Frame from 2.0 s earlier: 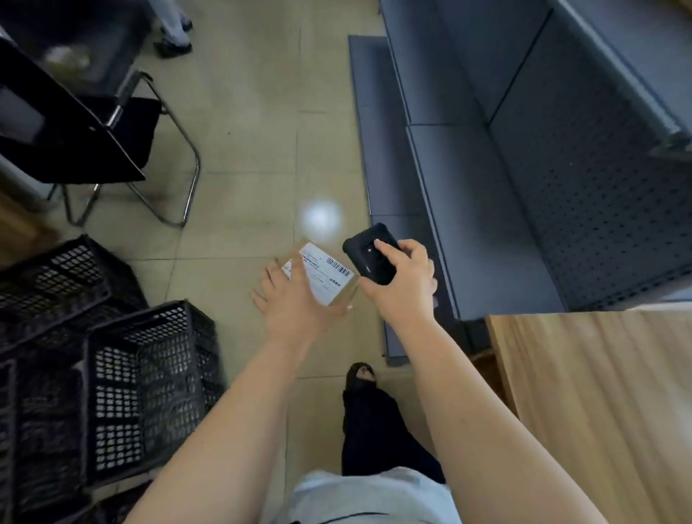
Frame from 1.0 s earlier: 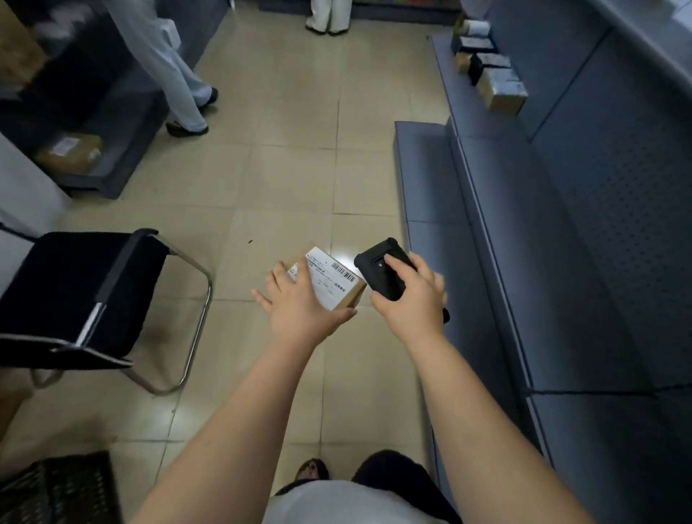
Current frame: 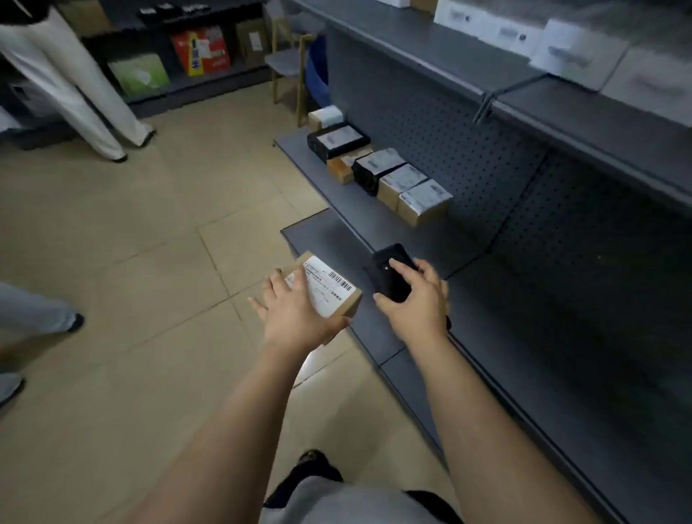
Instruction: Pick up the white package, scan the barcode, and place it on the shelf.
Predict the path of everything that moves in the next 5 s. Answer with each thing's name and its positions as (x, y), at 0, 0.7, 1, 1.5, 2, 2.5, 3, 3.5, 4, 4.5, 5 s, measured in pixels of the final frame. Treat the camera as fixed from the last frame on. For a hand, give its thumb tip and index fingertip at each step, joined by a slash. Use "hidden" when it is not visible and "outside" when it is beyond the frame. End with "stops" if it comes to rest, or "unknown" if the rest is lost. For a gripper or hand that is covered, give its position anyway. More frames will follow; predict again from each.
black handheld barcode scanner: (398, 273) (447, 234) (442, 249) (448, 249) (457, 242) (531, 383) outside hidden hidden hidden hidden
brown package with shipping label: (324, 290) (410, 250) (420, 254) (425, 237) (445, 210) (442, 219) stops
left hand: (351, 315)/(297, 263) (404, 268)/(410, 225) (404, 268)/(429, 235) (403, 276)/(424, 253) (421, 245)/(448, 226) (480, 346)/(519, 345) outside unknown
right hand: (377, 293)/(389, 261) (430, 240)/(450, 226) (427, 253)/(449, 243) (433, 247)/(458, 246) (441, 241)/(467, 241) (504, 367)/(549, 386) outside unknown

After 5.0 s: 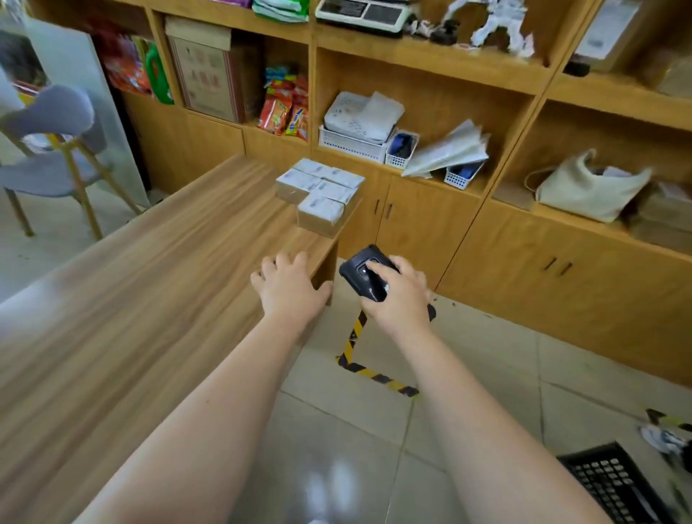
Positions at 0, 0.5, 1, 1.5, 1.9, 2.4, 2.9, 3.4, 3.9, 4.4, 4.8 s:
black handheld barcode scanner: (371, 273) (352, 200) (339, 176) (296, 168) (290, 184) (298, 186) (303, 195) (269, 283) outside hidden hidden
white-labelled cardboard package: (320, 213) (320, 213) (323, 207) (288, 204) (265, 214) (272, 220) (272, 229) (287, 341) outside hidden hidden
left hand: (328, 280)/(303, 258) (342, 218)/(308, 206) (341, 221)/(309, 196) (309, 217)/(278, 197) (293, 225)/(251, 209) (299, 232)/(259, 215) (297, 243)/(257, 229) (297, 319)/(283, 378) outside unknown
right hand: (362, 294)/(369, 259) (352, 212)/(347, 193) (340, 184)/(337, 171) (301, 176)/(289, 165) (301, 190)/(281, 184) (309, 187)/(294, 189) (313, 196)/(292, 198) (290, 287)/(259, 287) outside unknown

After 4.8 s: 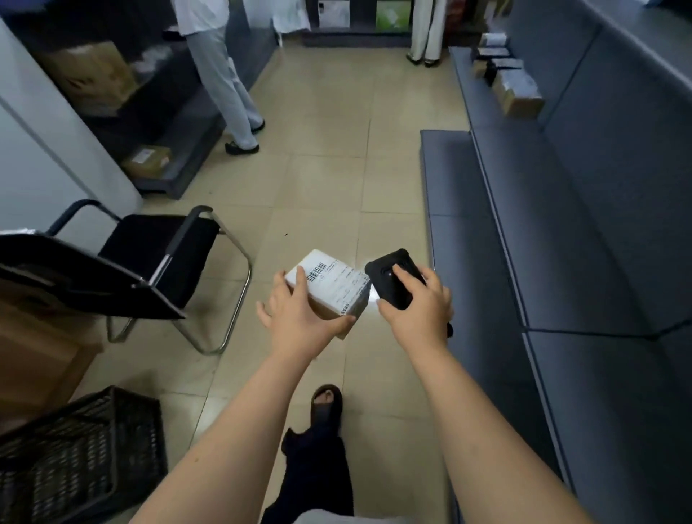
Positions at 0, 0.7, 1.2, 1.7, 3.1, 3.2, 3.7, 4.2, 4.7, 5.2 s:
black handheld barcode scanner: (396, 279) (450, 109) (503, 67) (504, 92) (521, 99) (521, 102) (512, 120) (484, 171) (443, 317) outside
white-labelled cardboard package: (330, 285) (415, 99) (478, 49) (488, 70) (526, 79) (526, 74) (524, 76) hidden hidden hidden
left hand: (355, 315)/(299, 265) (419, 137)/(405, 106) (476, 84)/(474, 63) (470, 101)/(496, 92) (513, 104)/(533, 107) (510, 105)/(530, 104) (488, 119)/(517, 120) (492, 165)/(535, 165) (461, 307)/(504, 336) outside
right hand: (381, 297)/(396, 266) (437, 117)/(453, 103) (489, 73)/(505, 64) (493, 91)/(511, 91) (512, 99)/(528, 100) (512, 100)/(528, 103) (502, 118)/(520, 122) (475, 166)/(496, 175) (441, 300)/(452, 333) outside

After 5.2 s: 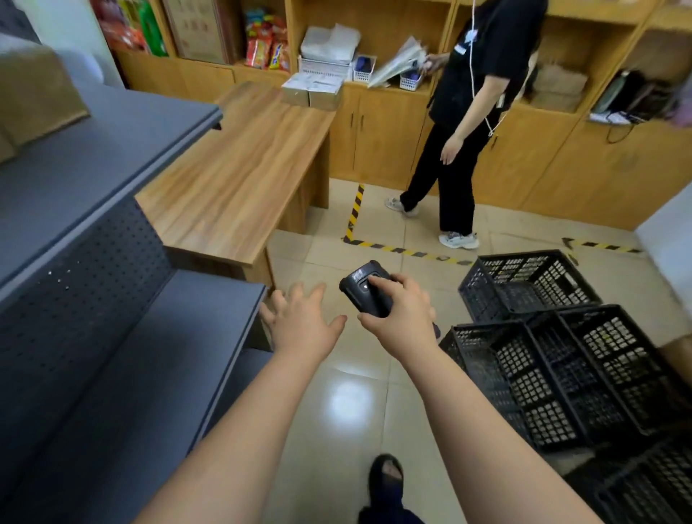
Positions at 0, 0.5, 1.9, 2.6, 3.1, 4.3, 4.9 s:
black handheld barcode scanner: (370, 290) (372, 156) (315, 66) (289, 66) (283, 69) (304, 69) (297, 123)
white-labelled cardboard package: (296, 88) (296, 88) (296, 88) (296, 89) (285, 98) (280, 89) (314, 156)
left hand: (344, 312)/(322, 280) (348, 175)/(324, 156) (307, 75)/(289, 71) (306, 87)/(279, 82) (290, 100)/(267, 90) (296, 95)/(272, 78) (321, 149)/(311, 152)
right hand: (362, 311)/(369, 272) (371, 169)/(369, 148) (318, 70)/(312, 65) (294, 69)/(284, 66) (289, 71)/(278, 68) (299, 61)/(301, 77) (310, 124)/(289, 126)

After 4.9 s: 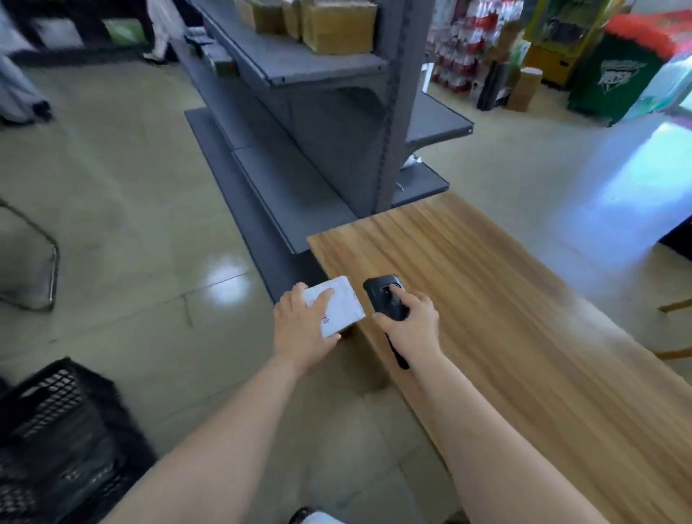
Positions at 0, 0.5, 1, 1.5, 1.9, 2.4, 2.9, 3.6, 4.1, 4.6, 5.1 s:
black handheld barcode scanner: (388, 300) (247, 220) (167, 134) (130, 82) (139, 50) (157, 31) (196, 44) (203, 60) (211, 60) (213, 58) (189, 50)
white-labelled cardboard package: (334, 306) (210, 233) (126, 140) (92, 80) (107, 46) (126, 25) (172, 34) (188, 42) (205, 45) (210, 39) (203, 34)
left hand: (342, 331)/(327, 286) (228, 257)/(205, 239) (145, 155)/(126, 162) (110, 102)/(99, 99) (121, 64)/(110, 60) (136, 42)/(130, 39) (180, 51)/(180, 49) (185, 72)/(195, 60) (197, 77)/(211, 66) (208, 69)/(221, 64) (197, 55)/(209, 47)
right hand: (372, 313)/(389, 287) (240, 232)/(246, 209) (163, 145)/(163, 129) (125, 91)/(128, 79) (134, 56)/(138, 46) (149, 37)/(156, 29) (188, 49)/(197, 43) (196, 61)/(207, 59) (205, 61)/(215, 59) (208, 59)/(217, 57) (186, 52)/(193, 51)

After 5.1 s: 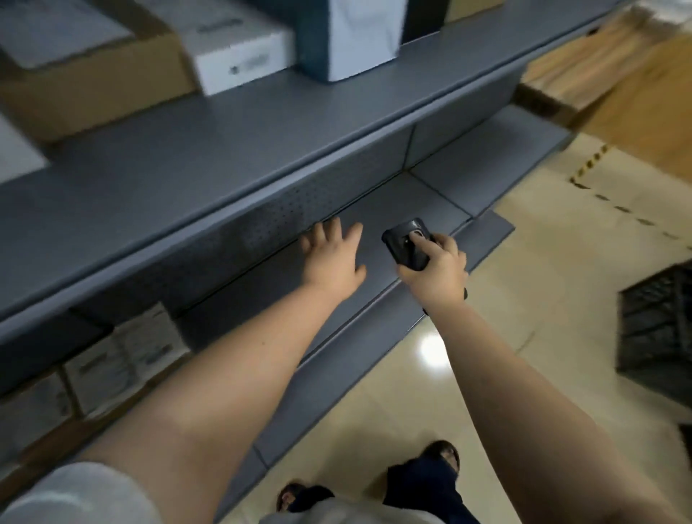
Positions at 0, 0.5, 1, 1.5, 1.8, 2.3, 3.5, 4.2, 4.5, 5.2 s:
black handheld barcode scanner: (410, 244) (671, 176) outside outside outside outside outside outside outside outside
white-labelled cardboard package: hidden (665, 21) (665, 21) (665, 21) (665, 21) (665, 21) (668, 15) (656, 12) (670, 18) outside
left hand: (362, 266)/(354, 224) (606, 192)/(601, 159) (672, 145)/(668, 122) outside outside outside (682, 20)/(658, 5) (674, 14)/(650, 2) (688, 20)/(678, 10) outside
right hand: (399, 264)/(411, 233) (654, 191)/(673, 165) outside outside outside outside outside outside outside outside

